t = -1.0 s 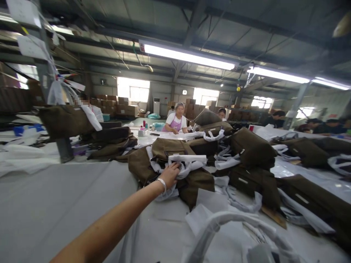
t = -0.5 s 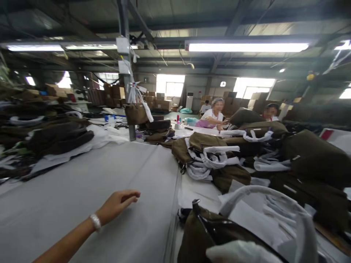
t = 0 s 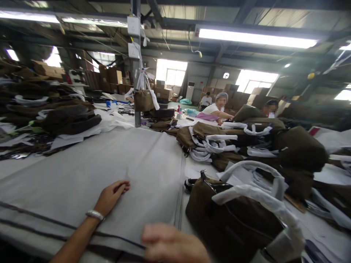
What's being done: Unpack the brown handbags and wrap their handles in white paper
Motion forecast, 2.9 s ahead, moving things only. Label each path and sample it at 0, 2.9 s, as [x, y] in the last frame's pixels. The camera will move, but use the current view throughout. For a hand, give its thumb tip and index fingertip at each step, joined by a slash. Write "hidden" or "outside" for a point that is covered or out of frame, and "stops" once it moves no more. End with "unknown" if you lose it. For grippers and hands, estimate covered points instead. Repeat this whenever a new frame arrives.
brown zippered handbag with white-wrapped handles: [236, 223] [238, 235]
left hand: [128, 184]/[129, 184] [264, 192]/[251, 204]

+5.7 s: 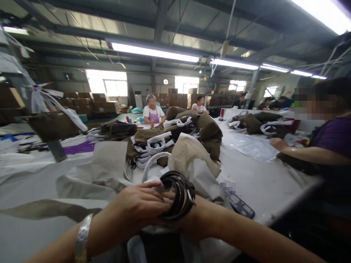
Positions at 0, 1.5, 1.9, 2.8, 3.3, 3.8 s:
large sheet of off-white packing paper: hidden [137, 213] [143, 218] [164, 201] [147, 203] [137, 191]

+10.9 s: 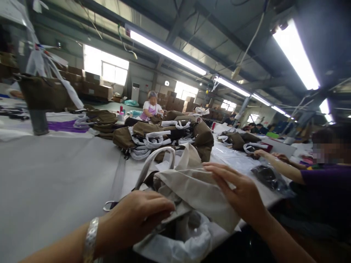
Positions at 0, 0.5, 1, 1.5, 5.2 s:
brown zippered handbag with white-wrapped handles: [156, 226] [183, 220] [183, 220] [174, 215] [157, 227]
large sheet of off-white packing paper: [195, 186] [206, 182] [206, 185] [186, 181] [167, 233]
left hand: [167, 211]/[174, 215] [199, 194]/[210, 191] [206, 180]/[200, 150] [180, 187]/[192, 165] [172, 206]/[174, 211]

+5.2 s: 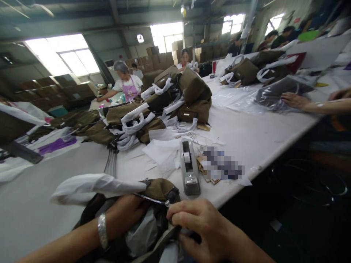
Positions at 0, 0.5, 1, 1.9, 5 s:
brown zippered handbag with white-wrapped handles: [134, 226] [127, 233] [131, 237] [134, 232] [156, 209]
left hand: [147, 200]/[156, 200] [149, 234]/[162, 202] [141, 214]/[156, 205] [152, 214]/[159, 196] unknown
right hand: [181, 233]/[173, 236] [176, 228]/[171, 229] [182, 239]/[170, 230] [175, 256]/[169, 253] [155, 186]/[158, 191]

